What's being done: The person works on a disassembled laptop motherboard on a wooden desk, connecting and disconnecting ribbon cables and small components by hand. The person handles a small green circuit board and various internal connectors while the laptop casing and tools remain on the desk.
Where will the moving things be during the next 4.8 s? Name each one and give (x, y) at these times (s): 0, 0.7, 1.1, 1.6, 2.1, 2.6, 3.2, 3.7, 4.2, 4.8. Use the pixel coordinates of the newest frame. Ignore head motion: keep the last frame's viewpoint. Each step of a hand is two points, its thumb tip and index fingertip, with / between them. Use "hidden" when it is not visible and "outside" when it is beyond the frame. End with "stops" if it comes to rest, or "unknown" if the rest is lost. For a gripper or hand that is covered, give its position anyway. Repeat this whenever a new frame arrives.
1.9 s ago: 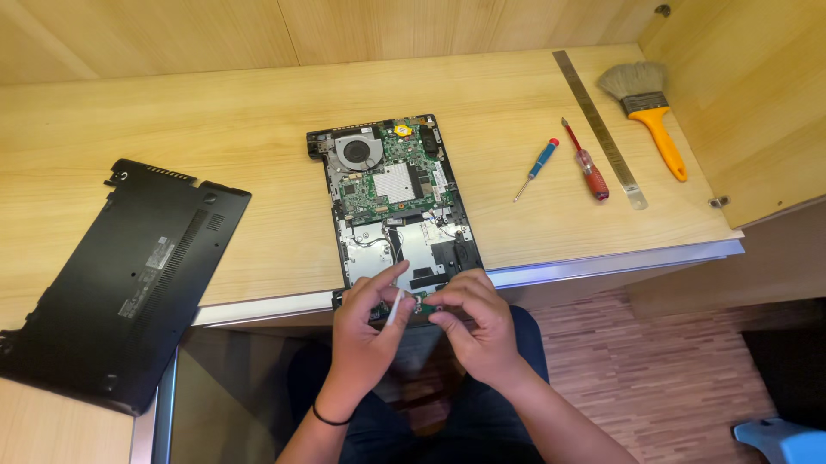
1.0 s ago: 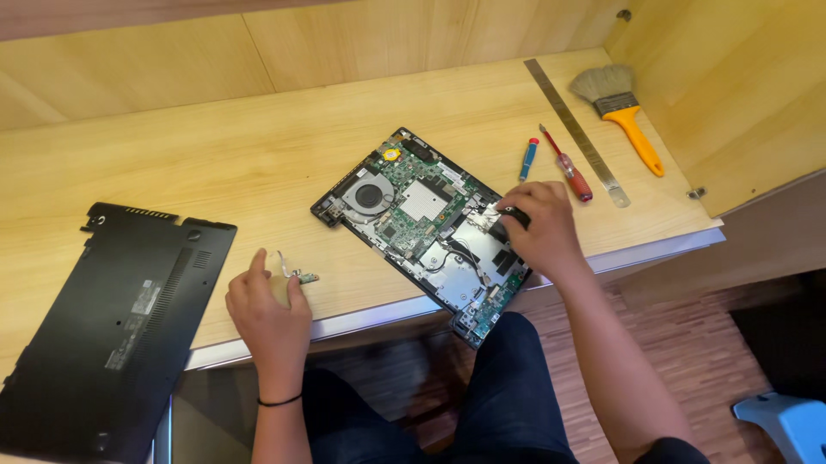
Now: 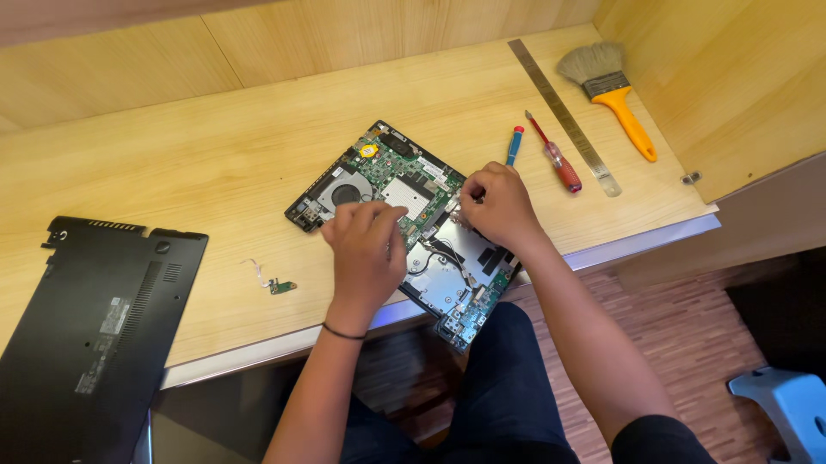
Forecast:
left hand: (390, 228)/(408, 212) (327, 189)/(330, 172) (330, 193)/(329, 171) (332, 196)/(330, 172) (320, 198)/(329, 171) (320, 197)/(330, 172) (335, 195)/(335, 172) (321, 199)/(324, 187) (315, 195)/(318, 184) (352, 266)/(365, 259)
right hand: (467, 199)/(467, 201) (463, 195)/(462, 197) (462, 198)/(464, 199) (460, 197)/(460, 197) (459, 197)/(460, 195) (460, 198)/(459, 196) (529, 202)/(518, 197) (525, 207)/(515, 204) (519, 216)/(508, 216) (484, 238)/(483, 230)

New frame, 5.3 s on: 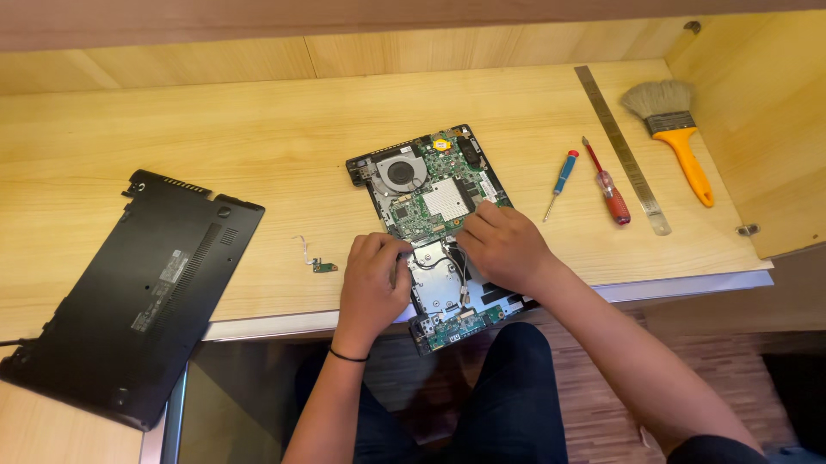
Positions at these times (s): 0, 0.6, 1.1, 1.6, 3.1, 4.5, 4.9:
black internal cable with silver connector: (452, 255) (452, 255) (452, 255) (448, 253) (435, 253) stops
left hand: (400, 262)/(412, 252) (404, 260)/(410, 252) (402, 259)/(410, 252) (435, 244)/(438, 231) (400, 243)/(414, 236) (405, 253)/(421, 235) (408, 254)/(422, 234)
right hand: (461, 235)/(469, 241) (485, 249)/(494, 251) (482, 250)/(484, 251) (445, 234)/(438, 230) (434, 250)/(435, 242) (437, 251)/(442, 255) (437, 251)/(443, 254)

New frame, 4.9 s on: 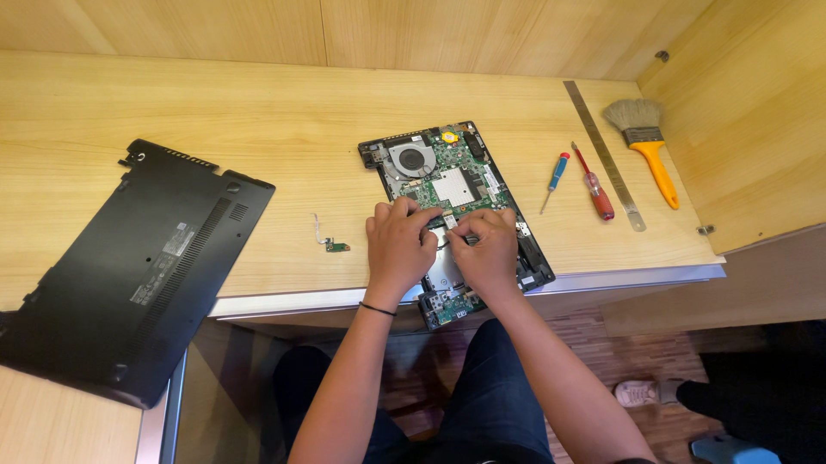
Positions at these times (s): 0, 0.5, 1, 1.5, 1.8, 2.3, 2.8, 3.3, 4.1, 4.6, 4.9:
left hand: (426, 234)/(439, 216) (427, 232)/(440, 214) (426, 234)/(439, 215) (427, 234)/(440, 215) (426, 235)/(440, 215) (426, 235)/(439, 214) (423, 232)/(438, 216) (424, 230)/(440, 217) (442, 240)/(453, 214) (451, 236)/(457, 220) (432, 229)/(447, 215)
right hand: (450, 234)/(457, 236) (448, 233)/(455, 234) (464, 233)/(472, 224) (451, 235)/(462, 229) (453, 234)/(460, 227) (450, 235)/(456, 228) (539, 230)/(536, 222) (541, 250)/(533, 245) (543, 252)/(530, 253) stops

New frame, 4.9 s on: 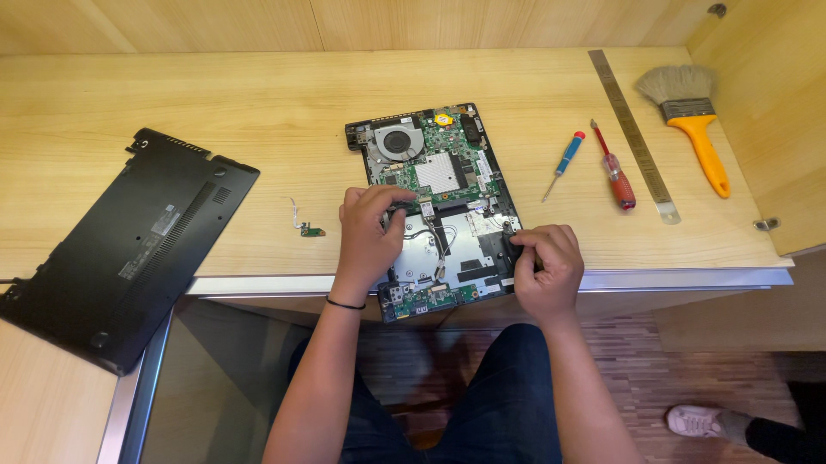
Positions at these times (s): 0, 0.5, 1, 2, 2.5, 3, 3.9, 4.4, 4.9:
black internal cable with silver connector: (434, 226) (434, 226) (429, 210) (410, 219) stops
left hand: (401, 214)/(415, 199) (378, 211)/(397, 200) (393, 214)/(403, 195) stops
right hand: (530, 245)/(511, 244) (535, 225)/(519, 226) (430, 213)/(445, 204) (413, 225)/(427, 220) stops

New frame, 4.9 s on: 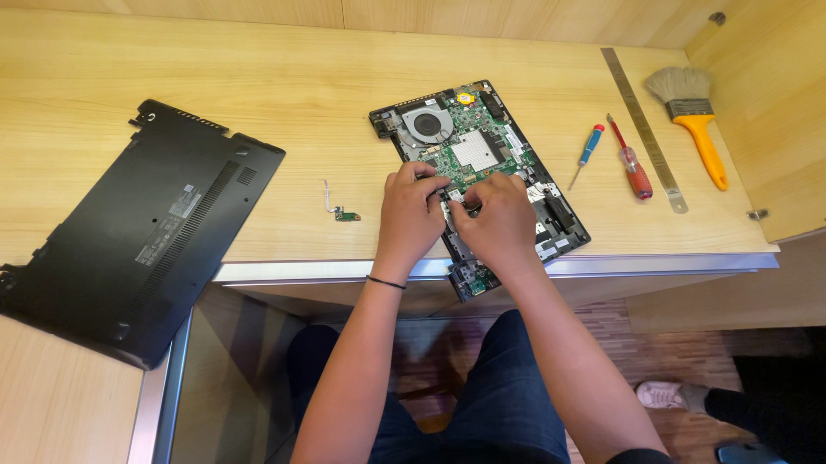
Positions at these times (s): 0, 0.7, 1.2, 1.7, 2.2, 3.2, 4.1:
open laptop with exposed motherboard: (480, 187) (480, 187) (480, 187) (480, 187) (483, 185) (488, 188) (502, 191)
black internal cable with silver connector: (457, 200) (464, 200) (457, 204) (462, 205) (463, 204) (475, 201) (500, 217)
left hand: (434, 197)/(448, 183) (433, 197)/(448, 183) (438, 199)/(450, 184) (450, 202)/(453, 187) (459, 206)/(455, 184) (439, 212)/(456, 190) (480, 239)/(489, 193)
right hand: (455, 206)/(467, 200) (465, 200)/(478, 200) (468, 206)/(471, 198) (483, 207)/(481, 202) (484, 207)/(482, 202) (478, 208)/(484, 210) (509, 215)/(513, 208)

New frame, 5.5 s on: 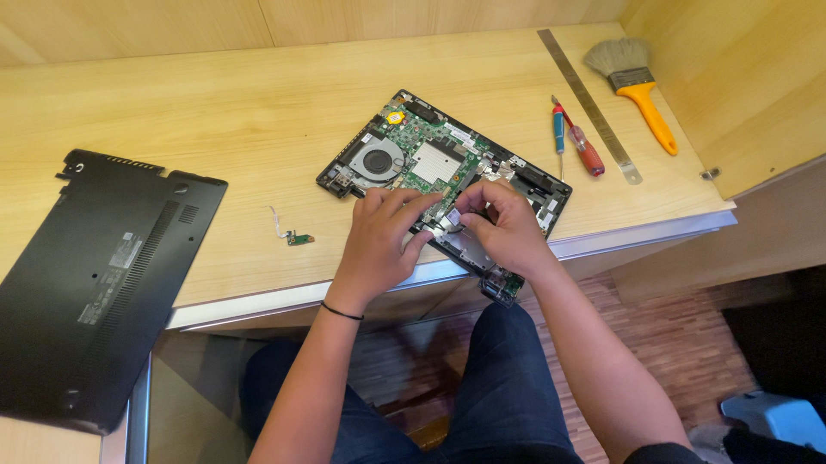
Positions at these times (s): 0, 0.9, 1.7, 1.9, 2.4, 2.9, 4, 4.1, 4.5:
black internal cable with silver connector: (456, 219) (468, 201) (454, 213) (454, 214) stops
left hand: (428, 233)/(441, 196) (449, 194)/(461, 181) (412, 191)/(424, 192) (392, 186)/(407, 181) (369, 192)/(363, 158) (373, 193)/(368, 162) stops
right hand: (460, 218)/(458, 207) (476, 192)/(468, 189) (455, 220)/(458, 208) (457, 227)/(460, 215) (453, 227)/(457, 216) (451, 231)/(456, 219) (451, 228)/(456, 215) (452, 227)/(455, 215) (463, 229)/(459, 214)

